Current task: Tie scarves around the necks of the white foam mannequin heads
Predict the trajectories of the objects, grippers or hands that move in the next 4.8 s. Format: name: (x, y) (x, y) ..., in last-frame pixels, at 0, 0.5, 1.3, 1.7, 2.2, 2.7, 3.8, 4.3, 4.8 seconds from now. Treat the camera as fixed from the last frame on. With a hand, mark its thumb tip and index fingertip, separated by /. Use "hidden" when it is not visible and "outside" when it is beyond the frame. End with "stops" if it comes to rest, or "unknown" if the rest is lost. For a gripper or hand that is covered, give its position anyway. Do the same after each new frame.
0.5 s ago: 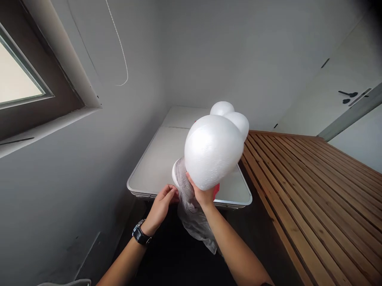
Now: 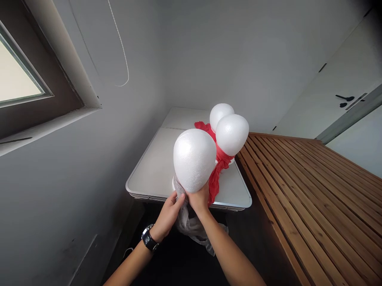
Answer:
white foam mannequin head: (208, 161) (203, 168) (203, 168) (203, 168) (203, 168) (203, 168) (203, 168) (198, 169) (153, 122)
grey scarf: (190, 216) (193, 215) (191, 211) (182, 197) (194, 207) (197, 205) (228, 194) (229, 191) (203, 167)
left hand: (184, 192)/(187, 187) (185, 193)/(187, 202) (172, 192)/(170, 199) (171, 188)/(172, 196) (185, 206)/(186, 216) (168, 190)/(173, 193) (176, 156)/(174, 155) (200, 205)/(190, 173) (170, 157)/(162, 147)

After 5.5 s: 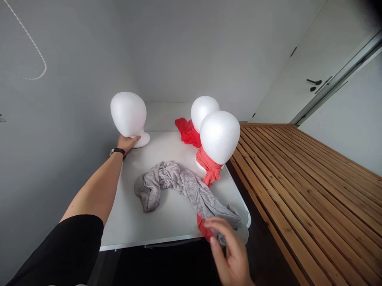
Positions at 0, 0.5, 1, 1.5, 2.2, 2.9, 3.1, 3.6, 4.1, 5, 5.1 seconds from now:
white foam mannequin head: (104, 135) (112, 125) stops
white foam mannequin head: (219, 137) (219, 140) (244, 113) hidden outside hidden hidden hidden hidden hidden hidden
coral pink scarf: (209, 166) (208, 166) (231, 159) (241, 247) (171, 252) (171, 251) (174, 259) (173, 264) (161, 240) (199, 263) (199, 264)
right hand: (214, 236)/(209, 221) (210, 171)/(218, 169) (243, 160)/(245, 154) (250, 252)/(246, 227) (173, 273)/(172, 246) (182, 234)/(187, 255) (185, 236)/(188, 256) (178, 244)/(184, 259) (206, 222)/(209, 240) (206, 207)/(203, 202) (207, 208)/(204, 201)

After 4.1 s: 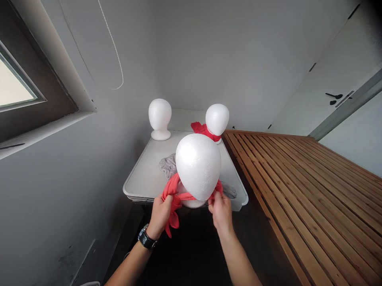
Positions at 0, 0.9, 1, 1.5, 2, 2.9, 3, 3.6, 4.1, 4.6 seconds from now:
white foam mannequin head: (198, 167) (198, 167) (198, 167) (198, 167) (198, 167) (169, 160) (134, 132) (150, 131) stops
coral pink scarf: (177, 199) (202, 219) (202, 220) (195, 216) (224, 145) (196, 155) stops
left hand: (175, 192)/(179, 194) (171, 180)/(172, 183) (172, 180)/(173, 183) (185, 170)/(184, 166) unknown
right hand: (211, 189)/(212, 202) (212, 179)/(210, 178) (212, 179)/(211, 177) (208, 180)/(209, 173) (225, 150)/(222, 154) (200, 199)/(195, 188) (201, 202)/(196, 193) (202, 209)/(197, 200) (218, 151)/(224, 145) (208, 118)/(228, 107)

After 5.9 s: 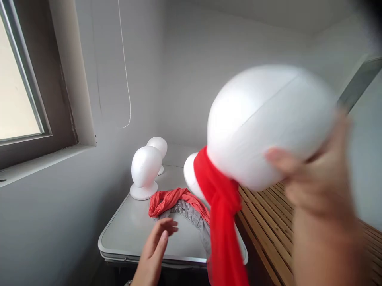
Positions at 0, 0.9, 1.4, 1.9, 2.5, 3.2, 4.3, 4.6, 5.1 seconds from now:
white foam mannequin head: (269, 129) (191, 205) (194, 208) (198, 213) stops
bright red scarf: (222, 208) (181, 253) (184, 254) (182, 257) (187, 265) (186, 272) (186, 263) (181, 266) (185, 274)
left hand: (165, 231)/(169, 223) (188, 263)/(180, 284) (190, 262)/outside (187, 249)/(189, 267) (197, 254)/(196, 280) (188, 249)/(194, 264) (177, 256)/(178, 259) (165, 253)/(170, 246) (183, 262)/(182, 267)
right hand: (250, 162)/(286, 127) (181, 217)/(211, 192) (184, 215)/(214, 193) (214, 225)/(221, 216) (191, 247)/(195, 270) (201, 244)/(204, 262) (201, 245)/(204, 259) (218, 238)/(223, 252) (191, 277)/outside

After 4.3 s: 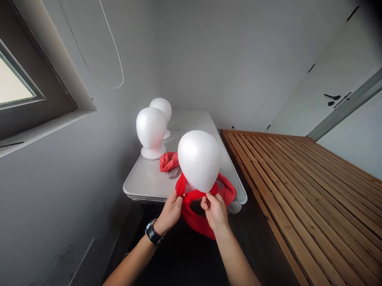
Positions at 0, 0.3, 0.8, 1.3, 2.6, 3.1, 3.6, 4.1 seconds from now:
bright red scarf: (192, 200) (188, 202) (190, 206) (197, 200) (192, 212) (229, 199) (233, 156) (207, 156)
left hand: (185, 196)/(186, 198) (175, 194)/(179, 190) (189, 199)/(189, 203) (172, 195)/(176, 192) (185, 205)/(185, 207) (167, 169)/(165, 172) (169, 148)/(168, 151) (193, 198)/(185, 176)
right hand: (205, 189)/(207, 198) (220, 184)/(224, 194) (196, 208)/(188, 223) (226, 192)/(225, 203) (200, 204)/(202, 217) (241, 177)/(245, 194) (235, 167)/(239, 168) unknown

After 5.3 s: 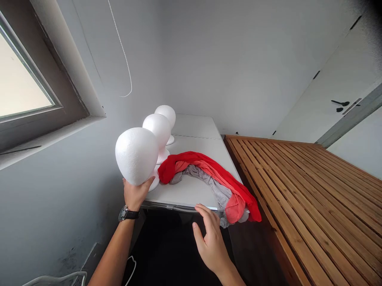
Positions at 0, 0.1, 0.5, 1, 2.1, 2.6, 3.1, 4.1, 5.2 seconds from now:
left hand: (153, 177)/(142, 169) (152, 182)/(134, 171) (184, 198)/(187, 197) (191, 192)/(194, 183) stops
right hand: (197, 223)/(195, 207) (197, 221)/(196, 206) (195, 194)/(192, 188) (194, 192)/(194, 182) stops

